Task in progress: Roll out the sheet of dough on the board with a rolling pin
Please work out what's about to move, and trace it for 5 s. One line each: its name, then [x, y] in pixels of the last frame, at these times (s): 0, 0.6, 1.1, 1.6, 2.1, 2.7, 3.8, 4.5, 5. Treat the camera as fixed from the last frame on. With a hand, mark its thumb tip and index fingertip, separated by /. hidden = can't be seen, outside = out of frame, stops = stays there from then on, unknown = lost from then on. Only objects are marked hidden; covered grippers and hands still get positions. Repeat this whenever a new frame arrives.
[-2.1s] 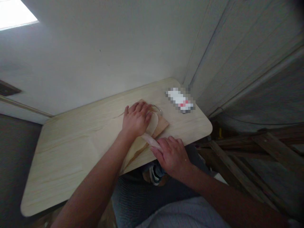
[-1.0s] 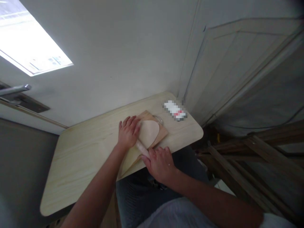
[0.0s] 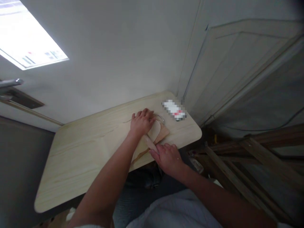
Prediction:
wooden rolling pin: [151, 143] [144, 147] [150, 145] [153, 142] [153, 142] [153, 141] [155, 137] [157, 134] [158, 133]
left hand: [155, 119]/[154, 112] [136, 123]/[133, 118] [148, 122]/[146, 115] [155, 118]/[154, 114] [156, 117]/[155, 115] [154, 118]/[153, 116] [157, 118]/[156, 118] [160, 116]/[157, 118] [162, 115]/[158, 117]
right hand: [150, 151]/[157, 153] [146, 154]/[153, 153] [149, 152]/[156, 152] [153, 150]/[159, 150] [153, 149]/[160, 150] [153, 150]/[160, 150] [155, 144]/[162, 144] [157, 141]/[163, 140] [158, 139]/[165, 141]

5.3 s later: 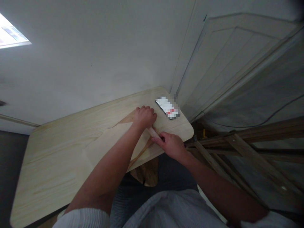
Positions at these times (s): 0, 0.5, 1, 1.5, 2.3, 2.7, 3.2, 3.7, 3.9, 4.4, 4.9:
wooden rolling pin: [152, 132] [154, 131] [156, 130] [152, 125] [141, 117] [143, 114] [156, 114] [143, 116] [149, 116] [159, 116] [158, 118]
pale sheet of dough: [115, 139] [115, 139] [115, 139] [124, 150] [119, 150] [118, 151] [116, 151] [116, 152] [114, 154] [123, 150] [118, 155]
left hand: [156, 114]/[152, 115] [159, 112]/[153, 113] [161, 101]/[158, 107] [125, 120]/[126, 121] [103, 135]/[104, 136] [102, 135]/[100, 137] [100, 134]/[98, 136] [99, 136]/[97, 138] [93, 139]/[91, 140] [111, 133]/[111, 132] [96, 149]/[93, 151]
right hand: [153, 139]/[160, 141] [156, 136]/[162, 141] [159, 131]/[161, 138] [155, 132]/[158, 131] [147, 126]/[147, 122] [148, 124]/[147, 122] [151, 128]/[153, 127] [144, 128]/[144, 124] [139, 133]/[145, 132] [151, 129]/[156, 127] [149, 130]/[155, 129]

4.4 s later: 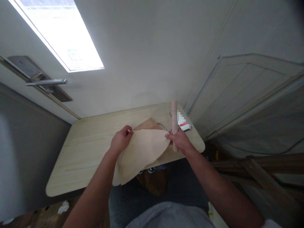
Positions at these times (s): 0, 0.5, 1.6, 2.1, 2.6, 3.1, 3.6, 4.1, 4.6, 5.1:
wooden rolling pin: [175, 125] [174, 127] [165, 126] [169, 126] [153, 134] [142, 141] [144, 137] [144, 134] [145, 132] [145, 130]
pale sheet of dough: [138, 151] [133, 154] [132, 156] [134, 156] [132, 158] [137, 159] stops
left hand: [133, 132]/[133, 132] [120, 143]/[116, 145] [115, 148]/[112, 151] [114, 152]/[111, 147] [110, 153]/[109, 155] [135, 137]/[135, 133] [139, 129]/[137, 126] [138, 125]/[136, 128] [138, 121]/[136, 127] [138, 117]/[135, 124]
right hand: [166, 135]/[170, 134] [165, 136]/[169, 136] [166, 135]/[166, 133] [169, 135]/[169, 133] [157, 140]/[157, 136] [148, 144]/[149, 136] [149, 130]/[152, 124] [149, 126]/[152, 121] [148, 121]/[153, 120] [149, 118]/[154, 121]

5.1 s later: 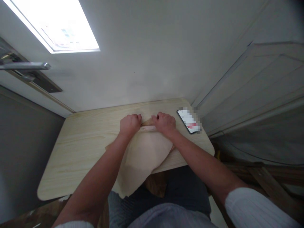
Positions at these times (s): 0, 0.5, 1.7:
wooden rolling pin: [148, 129] [149, 138] [145, 132]
left hand: [141, 115]/[136, 121] [142, 144]/[140, 138] [142, 131]/[136, 131]
right hand: [153, 115]/[158, 119] [160, 131]/[164, 126] [149, 120]/[150, 117]

